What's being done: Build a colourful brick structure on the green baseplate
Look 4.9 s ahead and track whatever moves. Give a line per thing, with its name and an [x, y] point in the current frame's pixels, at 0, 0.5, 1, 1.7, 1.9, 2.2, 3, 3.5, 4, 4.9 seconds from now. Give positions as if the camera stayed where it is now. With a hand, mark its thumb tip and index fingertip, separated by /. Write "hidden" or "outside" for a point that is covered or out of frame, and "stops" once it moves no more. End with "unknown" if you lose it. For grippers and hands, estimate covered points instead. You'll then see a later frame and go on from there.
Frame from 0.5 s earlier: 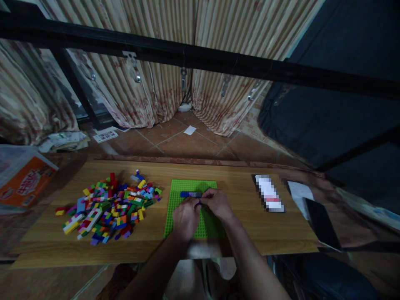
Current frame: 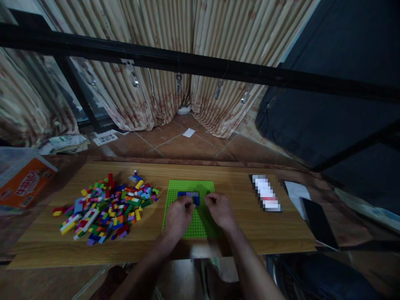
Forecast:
left hand: [192, 206]/[194, 204] [192, 203]/[193, 207] [191, 203]/[193, 206] [190, 203]/[192, 207] [190, 203]/[191, 207] [191, 203]/[192, 207] [194, 212]/[195, 199] [195, 212]/[196, 200] [194, 211]/[196, 200] [194, 219]/[196, 202]

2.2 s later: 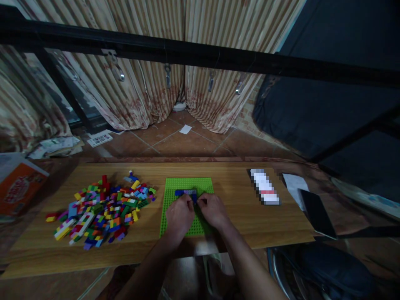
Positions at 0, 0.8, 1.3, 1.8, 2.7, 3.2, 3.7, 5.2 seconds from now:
left hand: [189, 201]/[190, 205] [193, 210]/[193, 197] [193, 210]/[194, 197] [193, 210]/[194, 198] [193, 217]/[195, 200] [186, 213]/[190, 207] [102, 189]/[110, 199] [192, 215]/[194, 208]
right hand: [200, 200]/[196, 203] [198, 195]/[198, 202] [198, 194]/[198, 201] [198, 195]/[197, 201] [199, 199]/[196, 203] [193, 194]/[193, 198] [144, 214]/[136, 207] [198, 205]/[196, 205]

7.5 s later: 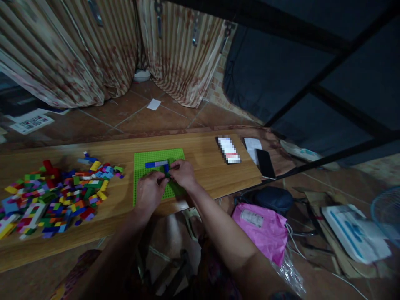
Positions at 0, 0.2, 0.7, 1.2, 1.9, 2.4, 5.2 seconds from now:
left hand: [167, 178]/[166, 178] [166, 178]/[165, 182] [165, 179]/[165, 183] [162, 180]/[166, 183] [161, 183]/[167, 183] [154, 179]/[160, 180] [32, 204]/[48, 202]
right hand: [172, 172]/[169, 168] [172, 172]/[169, 168] [172, 172]/[169, 169] [173, 178]/[171, 174] [173, 181]/[171, 175] [170, 165]/[170, 162] [71, 237]/[35, 239]

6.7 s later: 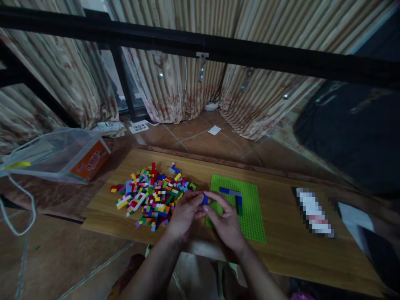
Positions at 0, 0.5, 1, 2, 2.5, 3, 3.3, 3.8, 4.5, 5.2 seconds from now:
blue brick: [205, 200] [207, 204] [183, 203] stops
pale grey-blue brick: [171, 171] [171, 171] [171, 171] [164, 167] [169, 184] [168, 180] [192, 189] [222, 198] [224, 195] [224, 195]
left hand: [206, 194]/[204, 195] [203, 192]/[202, 190] [134, 177]/[136, 173] [148, 171]/[151, 172] [169, 178]/[176, 180] [166, 177]/[169, 173] [191, 187]/[192, 180] [218, 198]/[222, 199] [218, 201]/[221, 195] [221, 201]/[224, 196]
right hand: [207, 207]/[204, 193] [206, 209]/[205, 198] [180, 209]/[181, 198] [162, 170]/[163, 171] [171, 183]/[172, 180] [172, 192]/[169, 186] [195, 195]/[192, 187] [222, 204]/[220, 194] [227, 201]/[223, 195] [228, 200]/[223, 194]

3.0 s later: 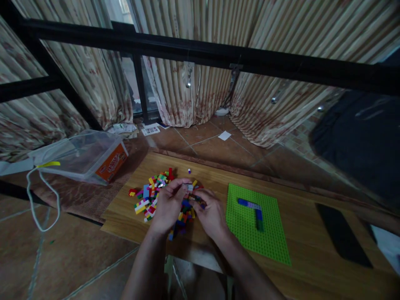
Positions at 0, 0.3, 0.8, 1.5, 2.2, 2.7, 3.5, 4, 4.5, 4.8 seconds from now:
pale grey-blue brick: [190, 188] [216, 200] [245, 211] [245, 208] [245, 207] [245, 208] [247, 207] stops
left hand: [190, 185]/[191, 181] [214, 198]/[213, 190] [239, 210]/[243, 212] [237, 213]/[240, 207] [241, 214]/[242, 208] [240, 216]/[241, 203] [240, 217]/[245, 208] [237, 214]/[239, 203] [244, 229]/[244, 211] [246, 230]/[244, 212]
right hand: [192, 201]/[189, 194] [219, 207]/[215, 197] [244, 217]/[241, 207] [248, 214]/[242, 207] [248, 213]/[241, 206] [248, 215]/[240, 206] [247, 217]/[238, 209] [276, 212]/[264, 201] [259, 216]/[259, 208] [260, 215]/[257, 206]

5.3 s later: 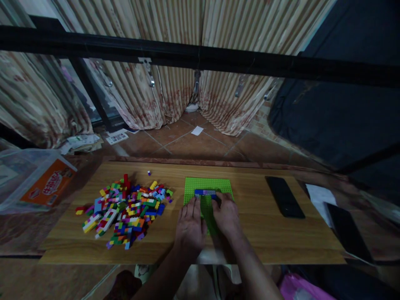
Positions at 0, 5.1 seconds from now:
right hand: [217, 200]/[215, 193] [114, 224]/[104, 220]

